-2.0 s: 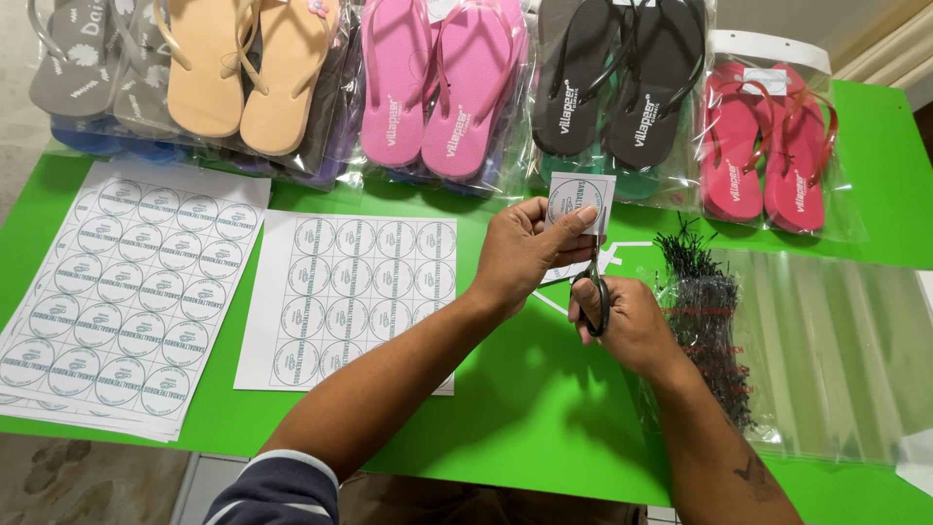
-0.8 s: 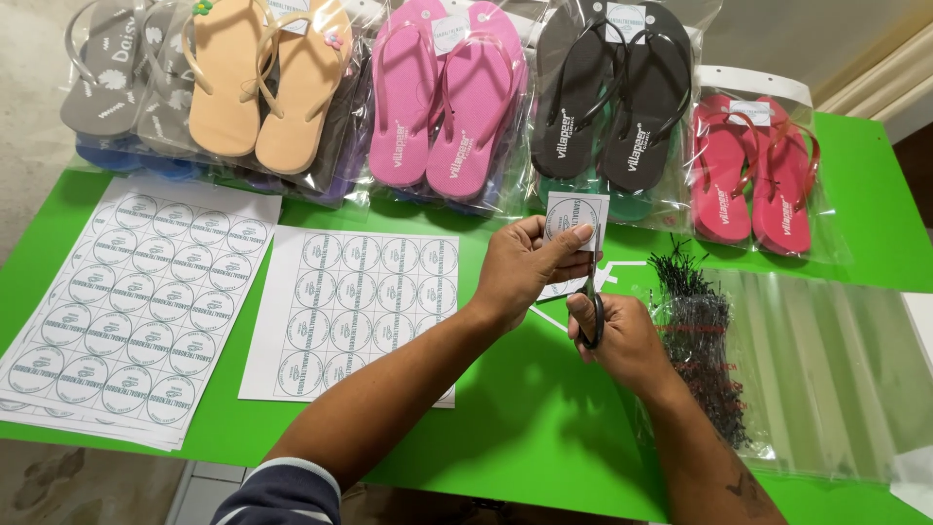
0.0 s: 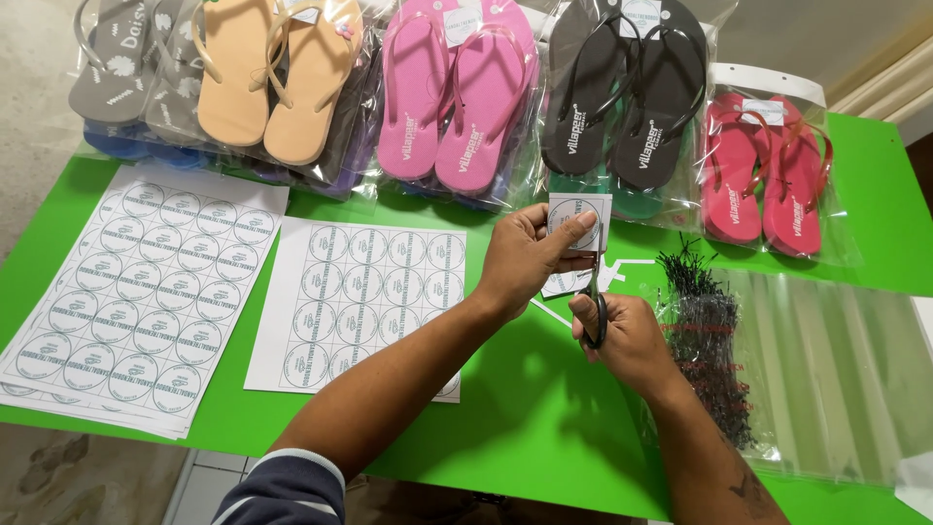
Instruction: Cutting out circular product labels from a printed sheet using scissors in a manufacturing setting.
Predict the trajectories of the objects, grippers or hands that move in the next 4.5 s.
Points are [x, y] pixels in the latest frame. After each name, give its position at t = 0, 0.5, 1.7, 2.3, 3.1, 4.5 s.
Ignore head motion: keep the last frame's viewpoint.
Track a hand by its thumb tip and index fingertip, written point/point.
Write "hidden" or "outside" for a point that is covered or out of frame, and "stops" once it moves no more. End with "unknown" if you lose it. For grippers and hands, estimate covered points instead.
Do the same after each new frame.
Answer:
small square paper label: [579, 222] [587, 227] [584, 227] [585, 236] [583, 236] [587, 244]

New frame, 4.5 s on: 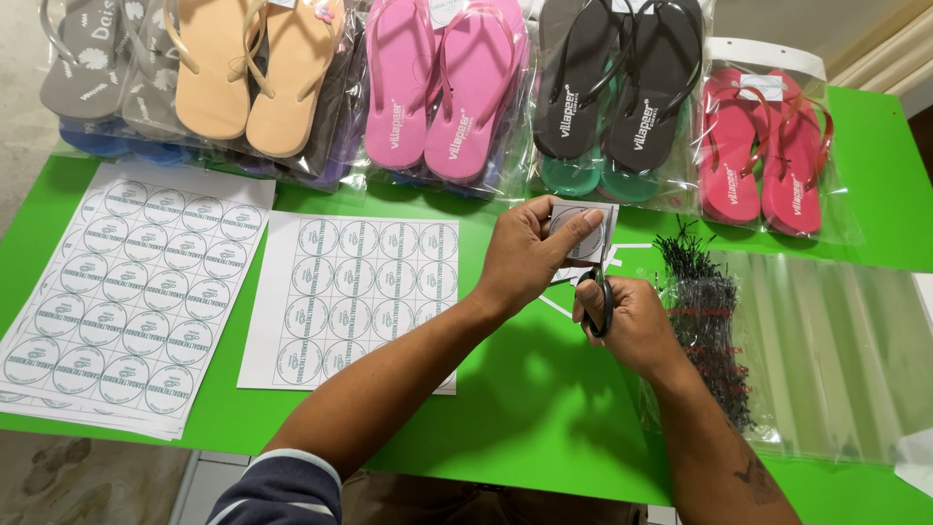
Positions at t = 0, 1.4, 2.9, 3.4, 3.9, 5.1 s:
black-handled scissors: [599, 276] [598, 274] [602, 273] [600, 272] [601, 270] [690, 267]
left hand: [594, 216]/[588, 221] [593, 214]/[588, 219] [590, 217]/[585, 220] [592, 218]/[586, 220] [592, 219]/[586, 220] [609, 265]/[602, 218]
right hand: [577, 276]/[578, 323] [574, 277]/[576, 323] [580, 274]/[579, 323] [577, 273]/[578, 322] [574, 274]/[578, 322] [619, 245]/[644, 229]

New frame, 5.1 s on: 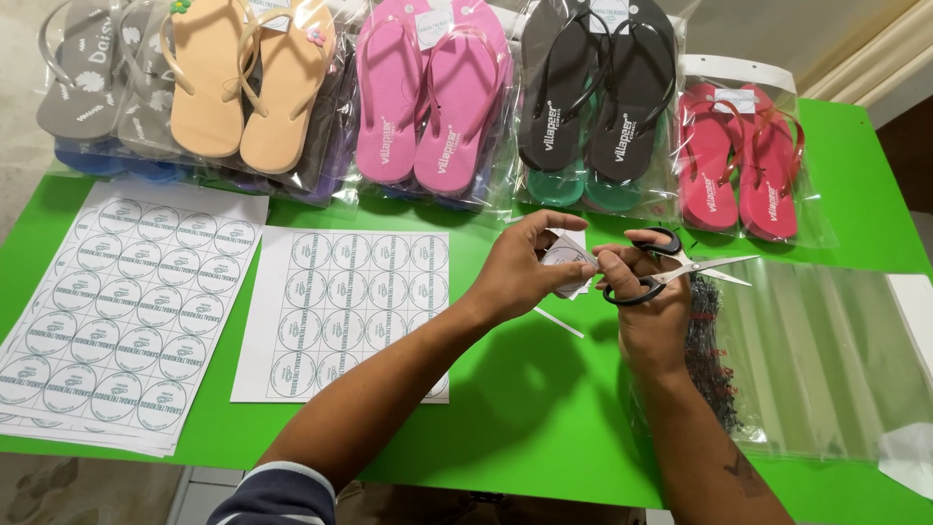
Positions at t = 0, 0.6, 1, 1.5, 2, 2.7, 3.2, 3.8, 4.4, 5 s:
black-handled scissors: [671, 271] [678, 267] [678, 268] [584, 282] stops
small square paper label: [569, 255] [589, 251] [587, 248] [565, 205] [570, 215] stops
left hand: [593, 271]/[585, 227] [587, 261]/[579, 257] [598, 256]/[587, 258] [576, 212]/[564, 223] [578, 218]/[567, 228] stops
right hand: [602, 252]/[626, 236] [617, 249]/[649, 235] [614, 250]/[645, 238] [573, 289]/[546, 311] [568, 288]/[551, 324] [570, 286]/[555, 324] [568, 284]/[557, 328] stops

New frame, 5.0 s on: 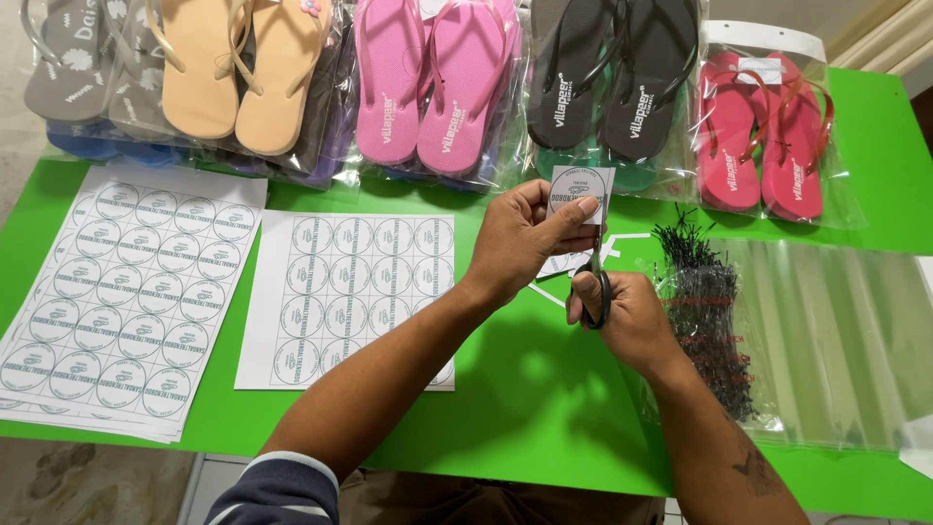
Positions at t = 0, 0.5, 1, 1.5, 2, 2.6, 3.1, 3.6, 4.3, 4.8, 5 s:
small square paper label: [580, 195] [575, 197] [576, 207] [576, 209] [574, 210] [574, 208] [571, 209] [571, 213] stops

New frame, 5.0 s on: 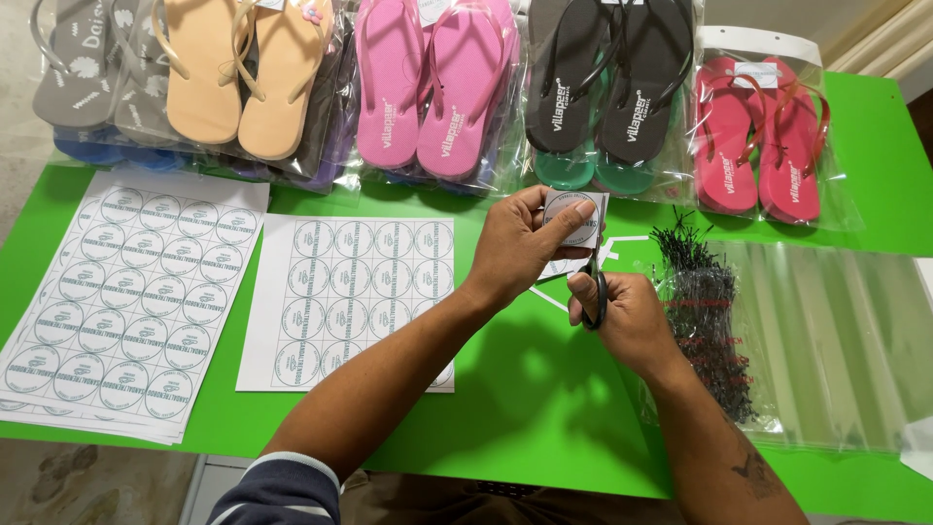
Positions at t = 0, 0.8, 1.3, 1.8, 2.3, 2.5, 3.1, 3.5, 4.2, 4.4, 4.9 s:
black-handled scissors: [593, 267] [590, 265] [595, 265] [593, 266] [594, 266] [594, 266] [597, 261] [636, 257] [678, 250] [665, 255] [625, 262]
left hand: [588, 207]/[581, 213] [590, 202]/[583, 210] [589, 207]/[582, 214] [591, 208]/[584, 215] [594, 206]/[586, 214] [594, 207]/[586, 215] [590, 205]/[585, 210] [584, 205]/[575, 208] [554, 197]/[548, 176] [549, 196]/[551, 176] [575, 228]/[570, 218]
right hand: [567, 270]/[569, 319] [564, 274]/[568, 320] [569, 269]/[572, 316] [568, 269]/[572, 318] [567, 270]/[572, 318] [567, 271]/[572, 319] [566, 263]/[570, 315] [622, 237]/[590, 287] [678, 240]/[610, 258] [666, 251]/[594, 249] [617, 266]/[569, 259]

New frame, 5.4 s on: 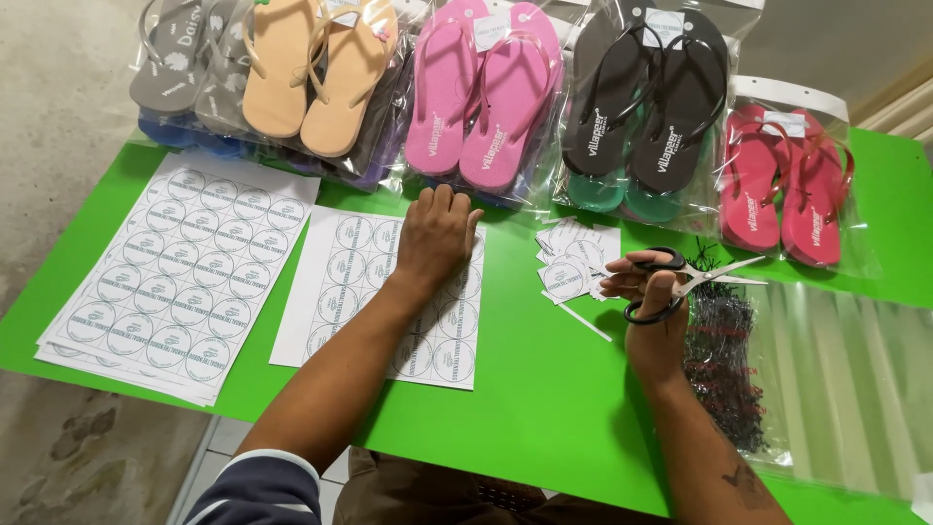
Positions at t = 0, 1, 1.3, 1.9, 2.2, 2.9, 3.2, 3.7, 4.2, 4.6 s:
black-handled scissors: [685, 281] [608, 289] [569, 308] [705, 256] [686, 261] [657, 257] [667, 266] [579, 310] stops
partly cut sheet of round labels: [383, 295] [392, 287] [412, 298] [592, 180] [564, 173] [541, 175] [517, 161] [492, 159] [511, 173] [512, 160]
left hand: [477, 209]/[462, 211] [499, 200]/[473, 216] [524, 223]/[497, 234] [579, 307]/[560, 326] [556, 256]/[553, 260] [578, 249]/[573, 250] [559, 240]/[555, 250] [545, 224]/[547, 235] [552, 234]/[553, 239] [563, 239]/[555, 243]
right hand: [675, 275]/[628, 260] [556, 281]/[558, 270] [512, 329]/[536, 290] [662, 254]/[699, 247] [647, 257]/[678, 242] [623, 261]/[659, 245] [646, 252]/[636, 256] [573, 316]/[569, 367] [573, 308]/[559, 352] [573, 305]/[558, 344]

